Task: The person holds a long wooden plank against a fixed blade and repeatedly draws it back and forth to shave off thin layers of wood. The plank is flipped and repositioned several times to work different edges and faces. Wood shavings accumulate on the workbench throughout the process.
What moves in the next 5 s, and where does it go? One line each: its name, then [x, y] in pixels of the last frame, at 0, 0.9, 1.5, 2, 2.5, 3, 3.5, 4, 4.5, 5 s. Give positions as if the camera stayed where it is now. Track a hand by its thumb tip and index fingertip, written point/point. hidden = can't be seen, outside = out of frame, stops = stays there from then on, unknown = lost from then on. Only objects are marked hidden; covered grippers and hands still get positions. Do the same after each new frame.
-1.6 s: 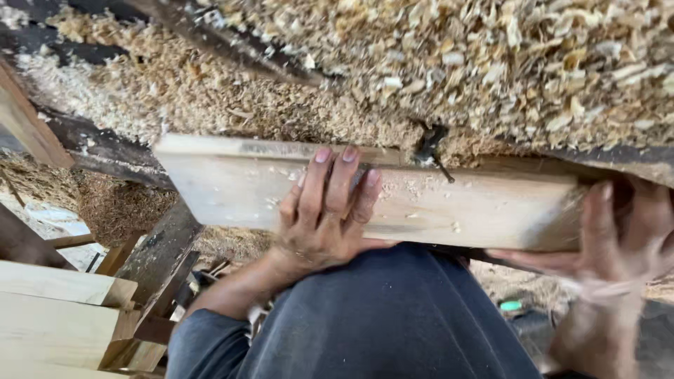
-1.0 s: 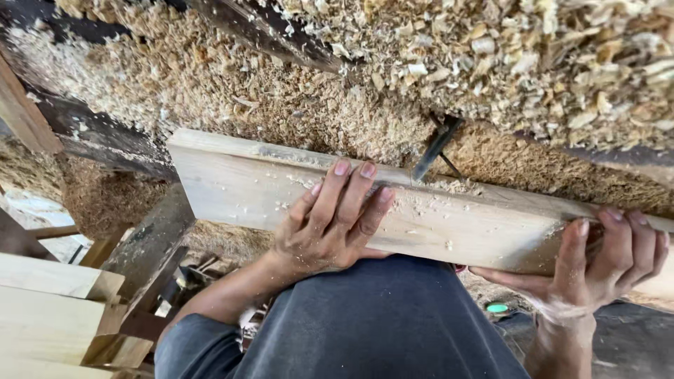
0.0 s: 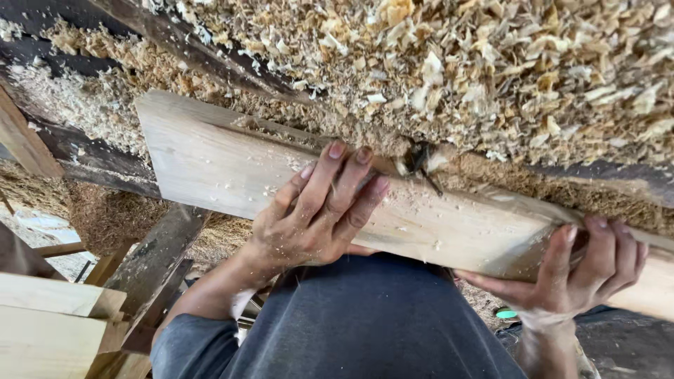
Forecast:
long pale wooden plank: [463, 230] [444, 222] [447, 215] [449, 229] [434, 220] [429, 208] [431, 210] [416, 192] [406, 191] [421, 206]
left hand: [383, 245]/[384, 174] [361, 252]/[337, 176] [347, 230]/[345, 148] [356, 244]/[366, 163] [349, 245]/[345, 155] [350, 247]/[357, 155] [340, 239]/[335, 151] [335, 223]/[329, 130] [331, 229]/[333, 140] [345, 226]/[345, 130]
right hand: [476, 272]/[567, 227] [461, 260]/[537, 205] [447, 262]/[533, 212] [451, 253]/[521, 218] [454, 268]/[516, 219] [460, 257]/[528, 207] [450, 253]/[513, 193] [436, 248]/[495, 189] [442, 246]/[496, 190] [446, 247]/[503, 187]

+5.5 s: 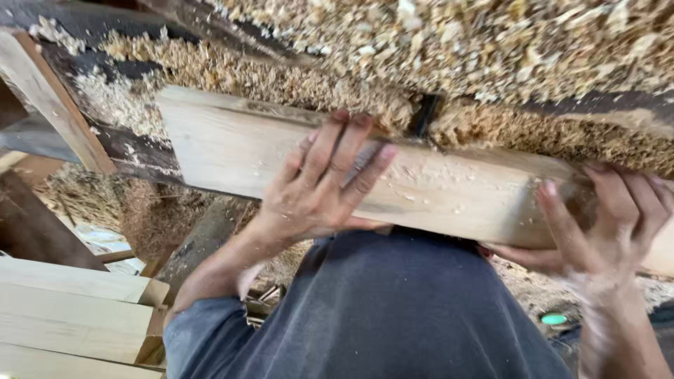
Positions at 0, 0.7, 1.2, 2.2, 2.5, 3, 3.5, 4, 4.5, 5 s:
long pale wooden plank: [458, 197] [472, 270] [437, 278] [440, 327] [483, 197] [478, 179] [460, 252] [446, 230] [424, 212] [424, 210]
left hand: [374, 228]/[374, 147] [424, 249]/[423, 156] [389, 279]/[366, 220] [414, 318]/[389, 305] [423, 276]/[424, 274] [322, 255]/[242, 274] [412, 266]/[429, 285] [393, 261]/[394, 192] [414, 245]/[399, 180] [411, 243]/[395, 177]
right hand: [491, 237]/[544, 174] [474, 251]/[482, 187] [460, 270]/[495, 250] unknown

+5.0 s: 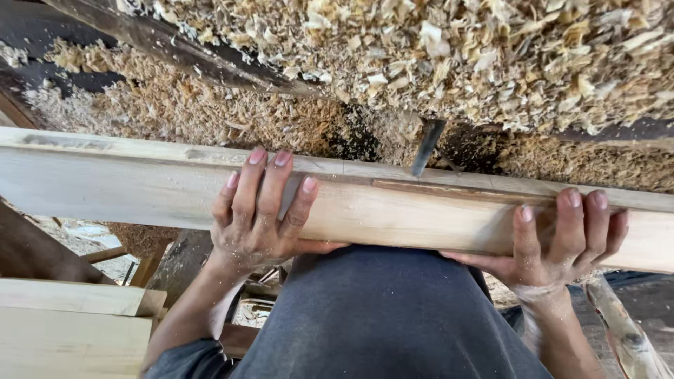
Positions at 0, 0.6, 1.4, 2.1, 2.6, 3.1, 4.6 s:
left hand: [343, 248]/[311, 178] [340, 248]/[313, 174] [341, 253]/[310, 169] [343, 258]/[317, 184] [346, 248]/[317, 177] [342, 245]/[321, 170] [347, 251]/[330, 177]
right hand: [453, 260]/[519, 206] [451, 259]/[519, 205] [457, 255]/[531, 199] [456, 267]/[529, 214] [459, 263]/[530, 205] [462, 261]/[536, 203] [463, 264]/[541, 214]

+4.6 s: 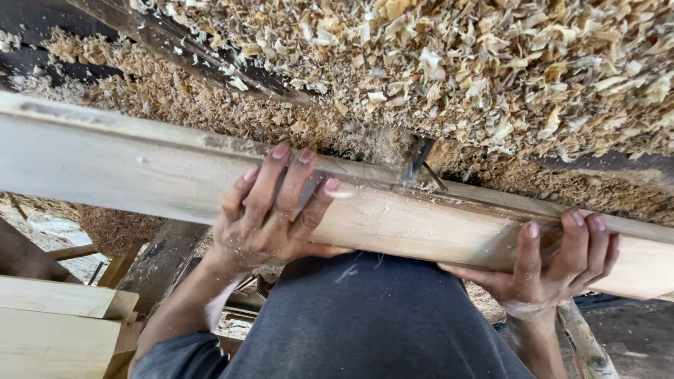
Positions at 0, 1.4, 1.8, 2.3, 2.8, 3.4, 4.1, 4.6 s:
long pale wooden plank: [363, 216] [372, 219] [373, 216] [380, 214] [379, 219] [383, 219] [378, 233] [383, 226]
left hand: [344, 252]/[333, 178] [355, 256]/[341, 186] [348, 252]/[343, 179] [378, 264]/[339, 189] [365, 258]/[348, 189] [360, 258]/[354, 184] [367, 266]/[346, 190] [361, 262]/[349, 193]
right hand: [454, 269]/[531, 223] [469, 269]/[540, 221] [465, 269]/[540, 228] [499, 273]/[565, 213] [478, 267]/[548, 221] [472, 268]/[550, 225] [478, 266]/[544, 222] [481, 278]/[548, 227]

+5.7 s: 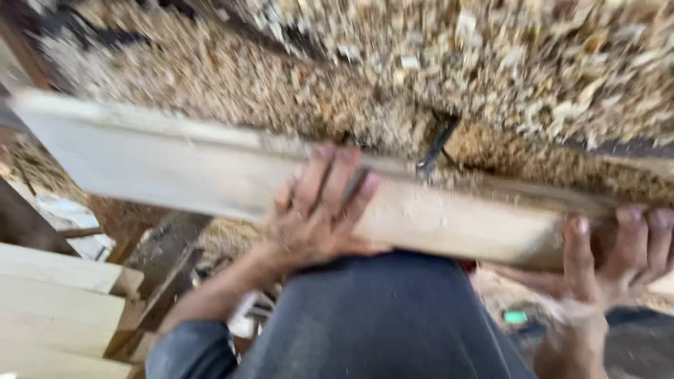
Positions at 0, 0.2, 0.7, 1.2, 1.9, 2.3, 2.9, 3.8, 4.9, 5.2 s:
long pale wooden plank: [400, 213] [397, 203] [405, 211] [405, 211] [412, 210] [405, 209] [396, 200] [404, 204] [411, 183] [403, 174]
left hand: [382, 245]/[374, 162] [384, 248]/[371, 172] [385, 247]/[385, 170] [383, 247]/[387, 166] [396, 251]/[391, 165] [392, 243]/[373, 157] [370, 245]/[368, 160] [370, 245]/[385, 162] [374, 214]/[386, 125] [380, 229]/[387, 145]
right hand: [498, 263]/[576, 209] [503, 259]/[576, 214] [512, 271]/[584, 221] [518, 278]/[592, 226] [518, 279]/[588, 238] [508, 256]/[580, 198] [487, 267]/[573, 225] [503, 253]/[551, 229] [492, 253]/[554, 201] [509, 236]/[570, 183]

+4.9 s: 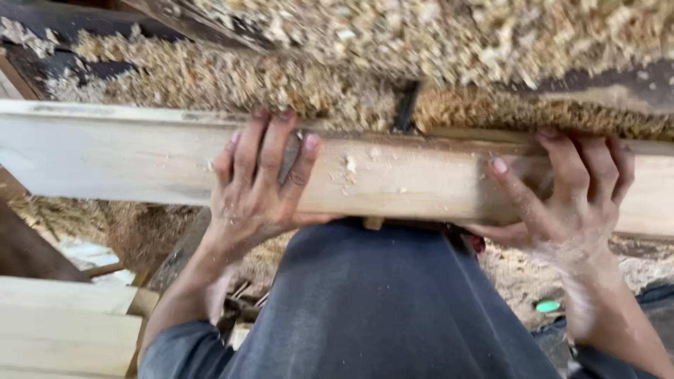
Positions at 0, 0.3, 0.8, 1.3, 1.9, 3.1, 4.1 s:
long pale wooden plank: [363, 177] [354, 171] [368, 207] [373, 242] [376, 252] [356, 186] [356, 187]
left hand: [338, 215]/[315, 129] [350, 227]/[320, 147] [345, 240]/[325, 176] [403, 306]/[361, 291] [311, 255]/[262, 290] [340, 219]/[305, 157] [332, 222]/[308, 160]
right hand: [468, 225]/[502, 159] [479, 204]/[511, 138] [483, 249]/[542, 182] [506, 267]/[568, 265] [512, 267]/[570, 268] [455, 217]/[500, 146] [450, 220]/[495, 150]

